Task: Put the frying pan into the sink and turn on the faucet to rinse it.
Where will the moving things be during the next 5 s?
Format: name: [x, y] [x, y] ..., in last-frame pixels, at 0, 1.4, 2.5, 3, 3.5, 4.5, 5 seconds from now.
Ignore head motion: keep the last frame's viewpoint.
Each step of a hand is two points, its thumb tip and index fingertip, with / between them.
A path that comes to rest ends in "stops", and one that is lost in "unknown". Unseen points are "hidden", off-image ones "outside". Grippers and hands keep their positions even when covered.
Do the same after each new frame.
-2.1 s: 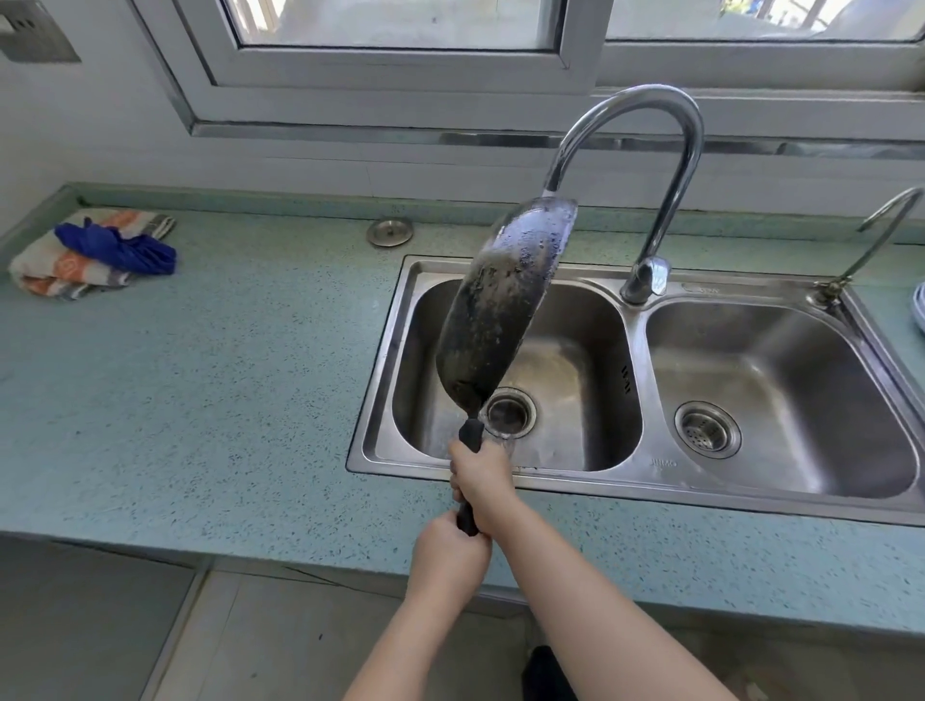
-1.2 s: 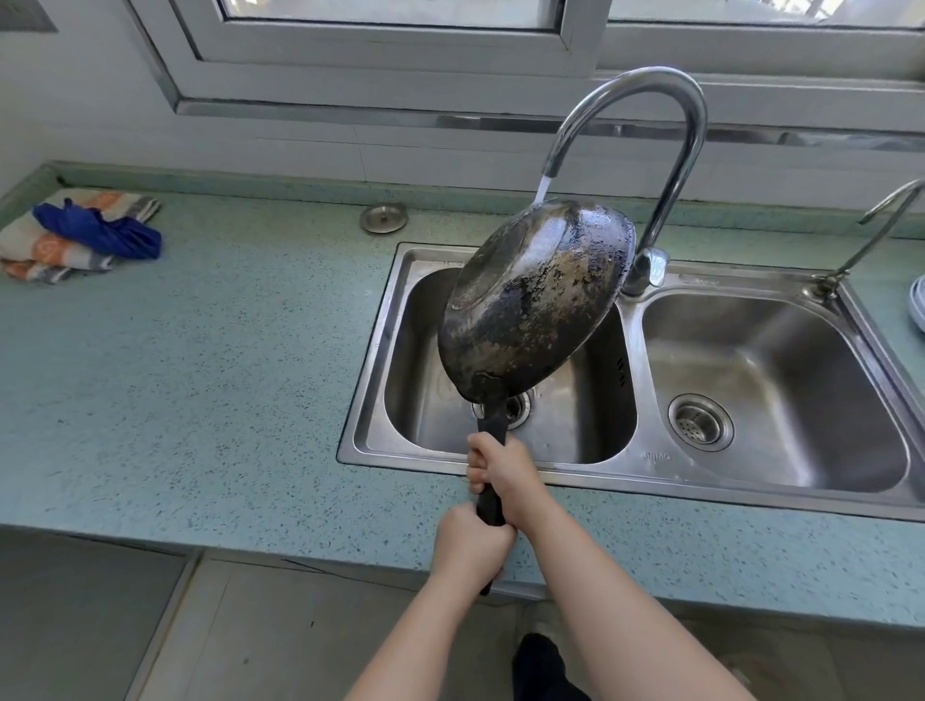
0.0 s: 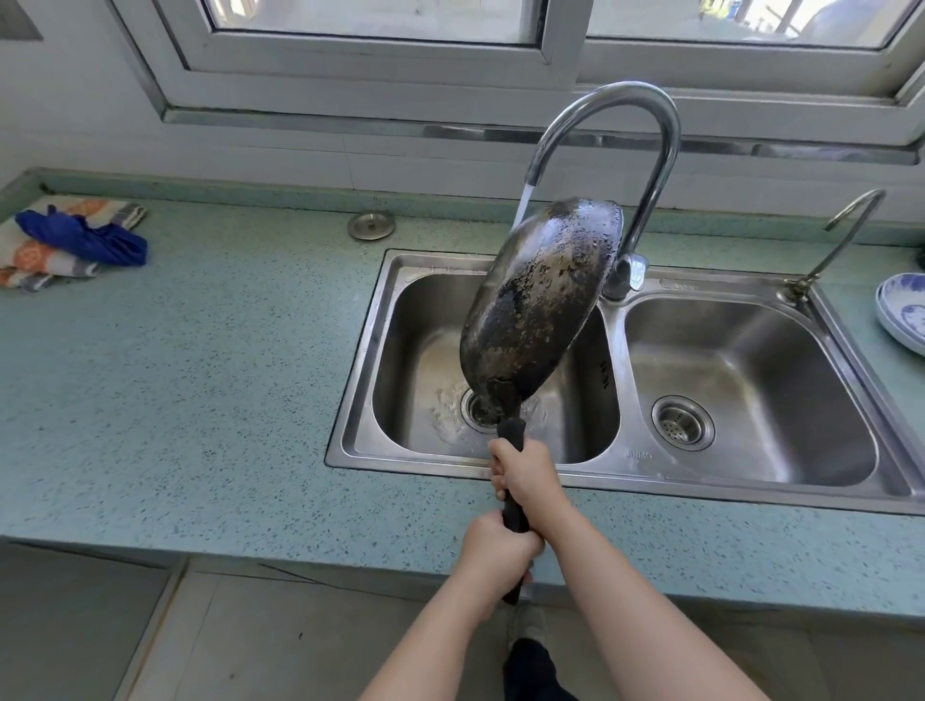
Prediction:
black frying pan: [539, 306] [503, 340] [491, 342] stops
left hand: [534, 546]/[532, 544] [504, 535]/[501, 536] [508, 522]/[497, 543] [502, 513]/[479, 510] [564, 415]/[540, 377] [619, 319]/[605, 285] [603, 345]/[588, 315]
right hand: [493, 451]/[501, 457] [469, 465]/[506, 475] [469, 483]/[493, 478] [483, 486]/[497, 477] [594, 401]/[598, 380] [632, 346]/[634, 298] [623, 347]/[627, 299]

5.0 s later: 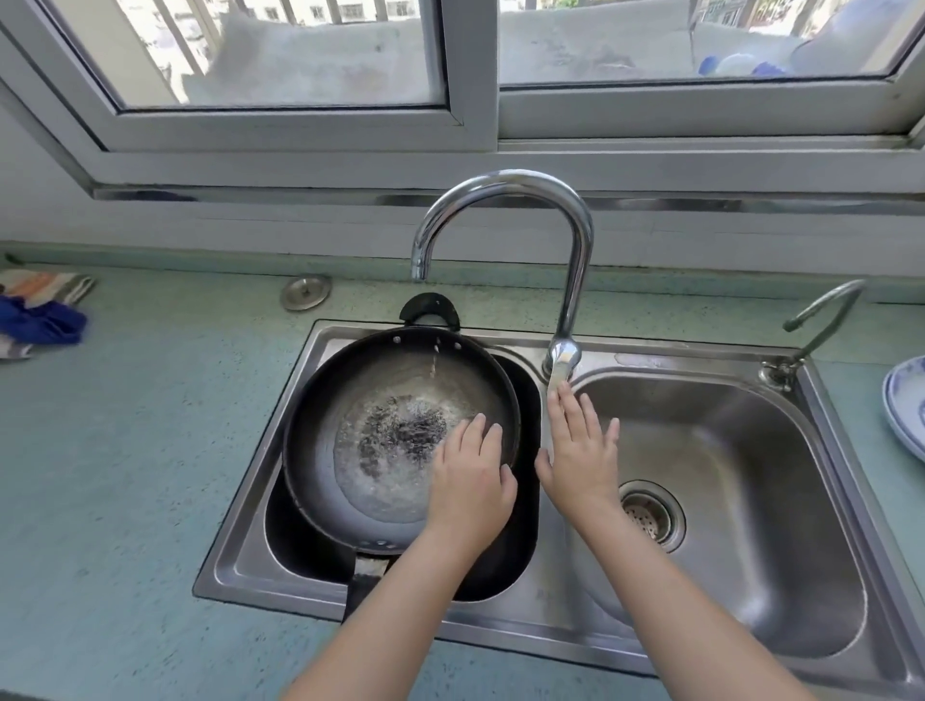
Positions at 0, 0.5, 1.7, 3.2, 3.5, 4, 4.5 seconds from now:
black frying pan: [396, 441] [396, 441] [382, 448] [394, 420] [386, 424] stops
left hand: [503, 466]/[493, 423] [427, 537]/[421, 493] [364, 684]/[355, 669] outside outside outside outside
right hand: [544, 455]/[553, 396] [494, 501]/[506, 467] [335, 635]/[323, 647] [369, 599]/[362, 612] [346, 594]/[349, 617] [353, 602]/[348, 623] [362, 614]/[347, 637]

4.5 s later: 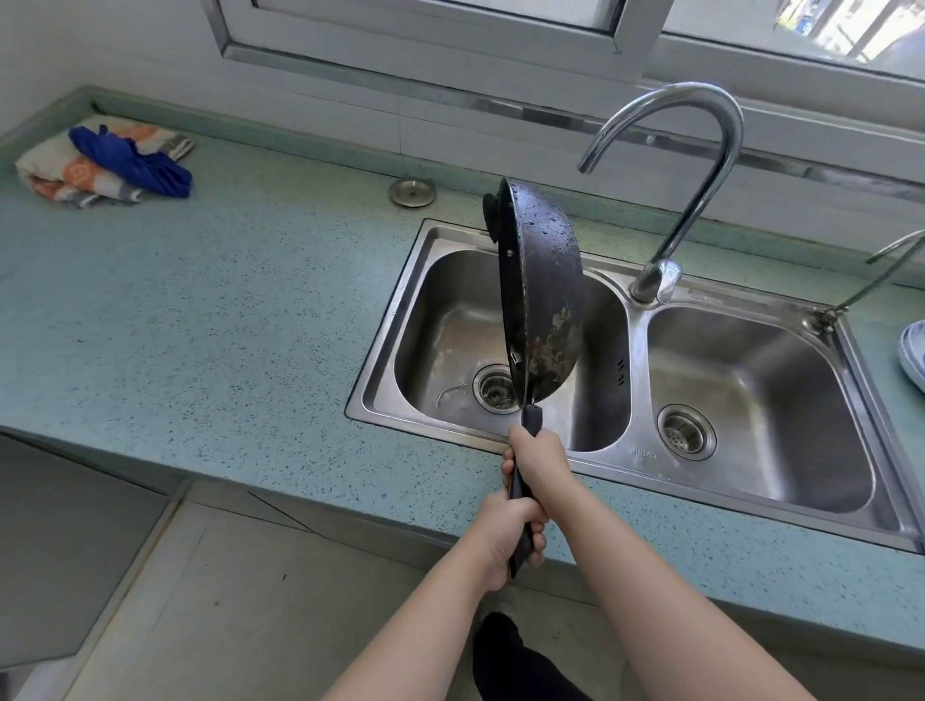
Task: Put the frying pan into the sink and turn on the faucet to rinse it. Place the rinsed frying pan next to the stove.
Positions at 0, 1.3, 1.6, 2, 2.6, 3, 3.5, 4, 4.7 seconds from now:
black frying pan: [539, 295] [524, 304] [526, 304] [526, 304] [525, 303] [528, 303] [525, 316] [518, 333] [530, 336]
right hand: [511, 438]/[510, 446] [506, 441]/[503, 451] [506, 441]/[503, 451] [508, 442]/[506, 450] [507, 442]/[505, 450] [507, 443]/[504, 449] [493, 436]/[500, 451] [496, 432]/[494, 456] [489, 467]/[498, 472]

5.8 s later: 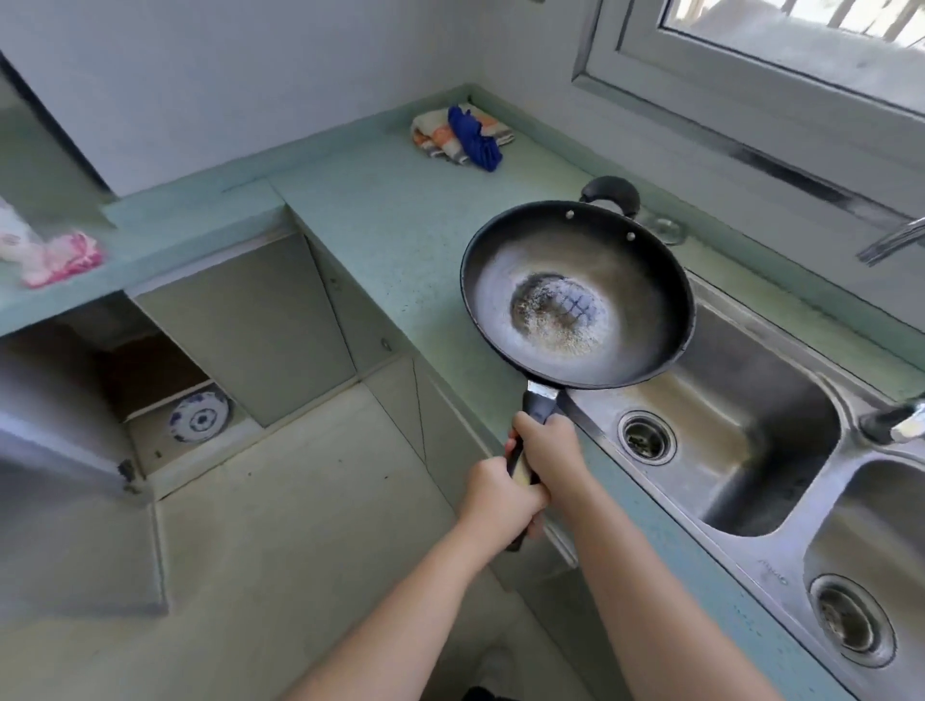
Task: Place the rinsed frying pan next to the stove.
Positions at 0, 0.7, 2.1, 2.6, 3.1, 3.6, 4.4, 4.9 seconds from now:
black frying pan: [577, 296] [103, 295] outside hidden hidden hidden outside outside
left hand: [540, 489]/[534, 495] [186, 529]/[166, 541] outside outside outside outside outside outside
right hand: [514, 429]/[514, 438] [152, 471]/[125, 502] outside outside unknown

